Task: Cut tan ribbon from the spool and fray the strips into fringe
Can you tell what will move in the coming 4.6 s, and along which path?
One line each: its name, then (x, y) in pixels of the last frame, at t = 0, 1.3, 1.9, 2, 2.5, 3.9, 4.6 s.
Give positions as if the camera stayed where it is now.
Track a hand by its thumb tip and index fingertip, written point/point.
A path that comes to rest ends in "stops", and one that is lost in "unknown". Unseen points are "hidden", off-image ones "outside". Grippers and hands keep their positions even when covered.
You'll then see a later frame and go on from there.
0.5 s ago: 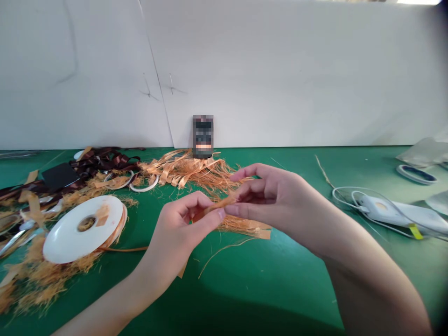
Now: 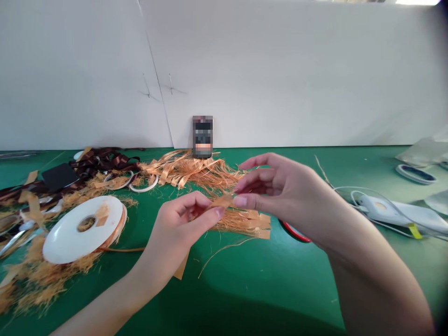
tan ribbon strip: (214, 207) (205, 214) (237, 223) (259, 275) (259, 261) (217, 216) (210, 218)
left hand: (222, 208)/(211, 220) (223, 215)/(213, 229) (194, 211)/(196, 219) (204, 221)/(209, 228) (232, 216)/(227, 196) (221, 185)/(224, 191) (230, 192)/(221, 177)
right hand: (234, 194)/(245, 171) (232, 199)/(235, 175) (304, 228)/(296, 237) (305, 284)/(272, 254) (229, 213)/(224, 217) (226, 173)/(226, 189) (224, 174)/(232, 166)

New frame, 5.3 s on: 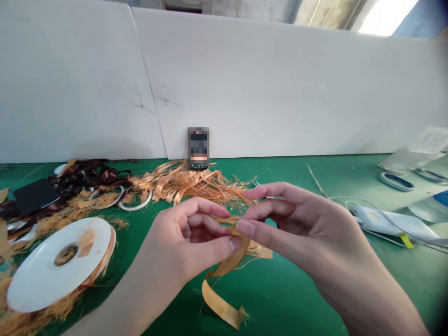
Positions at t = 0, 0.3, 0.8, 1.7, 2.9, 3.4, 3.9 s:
left hand: (242, 236)/(228, 221) (243, 241)/(229, 223) (239, 233)/(227, 218) (241, 234)/(230, 219) (240, 226)/(235, 216) (223, 205)/(220, 219) (240, 225)/(232, 235)
right hand: (241, 213)/(250, 197) (241, 215)/(250, 192) (244, 214)/(254, 196) (244, 211)/(253, 188) (239, 232)/(249, 200) (242, 241)/(257, 205) (243, 230)/(260, 204)

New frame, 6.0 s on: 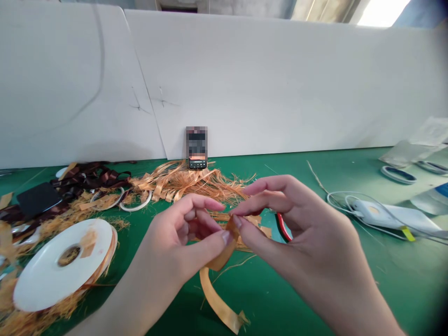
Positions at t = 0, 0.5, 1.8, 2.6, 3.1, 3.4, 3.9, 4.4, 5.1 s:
tan ribbon strip: (212, 266) (208, 265) (256, 277) (274, 313) (228, 282) (214, 282) (208, 271) (207, 274) (194, 303)
left hand: (230, 226)/(224, 212) (227, 225)/(219, 213) (209, 203)/(208, 218) (210, 202)/(205, 219) (219, 219)/(217, 233) (217, 215)/(218, 239) (228, 227)/(221, 245) (232, 231)/(223, 242) (210, 244)/(203, 256)
right hand: (246, 216)/(243, 199) (249, 212)/(259, 206) (239, 211)/(248, 218) (230, 221)/(234, 223) (228, 217)/(233, 215) (222, 218)/(220, 231) (232, 207)/(231, 221) (245, 196)/(241, 211) (255, 202)/(253, 215)

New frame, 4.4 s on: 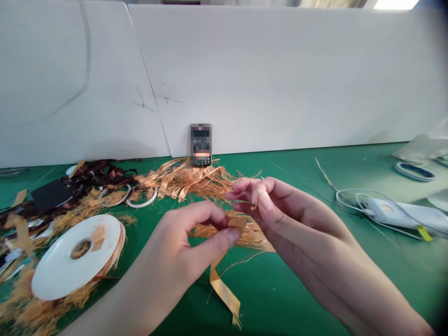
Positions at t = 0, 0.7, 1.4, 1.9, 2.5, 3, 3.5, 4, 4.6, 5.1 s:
tan ribbon strip: (216, 269) (202, 297) outside outside outside outside outside outside outside outside
left hand: (240, 227)/(231, 238) (218, 240)/(210, 252) (207, 263)/(204, 279) (222, 280)/(212, 299) (204, 280)/(204, 286) (208, 281)/(207, 288) (226, 295)/(213, 264) (217, 282)/(207, 263) (217, 277)/(203, 259) (218, 269)/(206, 254)
right hand: (255, 191)/(251, 207) (264, 198)/(262, 210) (252, 246)/(302, 292) (260, 208)/(287, 259) (258, 235)/(250, 246) (213, 293)/(215, 293) (218, 293)/(223, 277) (259, 225)/(251, 227) (250, 233)/(238, 236) (227, 240)/(227, 244)

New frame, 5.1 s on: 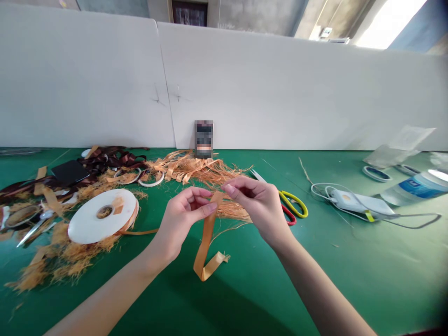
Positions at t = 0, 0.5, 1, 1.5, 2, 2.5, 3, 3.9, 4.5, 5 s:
tan ribbon strip: (201, 256) (185, 257) (181, 258) (184, 256) (188, 257) (186, 257) (185, 258) (178, 248) (193, 236) (196, 220)
scissors with red and yellow handles: (281, 198) (275, 193) (278, 195) (277, 203) (248, 217) (246, 220) (246, 220) (284, 202) (278, 214) (278, 214)
left hand: (219, 203)/(211, 197) (201, 197)/(199, 199) (201, 199)/(200, 196) (204, 191)/(201, 192) (206, 192)/(201, 185) (204, 194)/(202, 188) (205, 196)/(202, 189) (208, 188)/(208, 183) (217, 181)/(211, 174) (224, 186)/(217, 181)
right hand: (225, 187)/(225, 193) (275, 195)/(280, 189) (284, 207)/(285, 203) (274, 217)/(285, 218) (248, 238)/(259, 226) (248, 236)/(258, 231) (251, 232)/(260, 230) (287, 210)/(295, 222) (229, 176)/(225, 179) (225, 180)/(223, 184)

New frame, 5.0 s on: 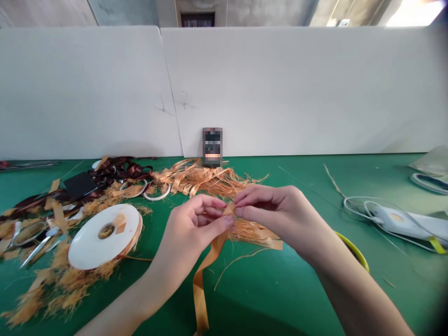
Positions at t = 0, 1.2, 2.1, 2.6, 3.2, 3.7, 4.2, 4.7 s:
tan ribbon strip: (200, 271) (207, 273) (217, 272) (194, 296) outside (194, 329) outside outside
left hand: (238, 217)/(228, 209) (242, 223)/(229, 211) (238, 222)/(232, 215) (222, 240)/(224, 238) (200, 258)/(211, 274) (223, 247)/(224, 240) (228, 241)/(222, 224) (219, 225)/(214, 223)
right hand: (238, 209)/(235, 215) (240, 206)/(244, 191) (275, 186)/(306, 183) (281, 228)/(276, 224) (301, 244)/(289, 251) (235, 252)/(233, 244) (234, 238)/(227, 247) (234, 244)/(228, 259)

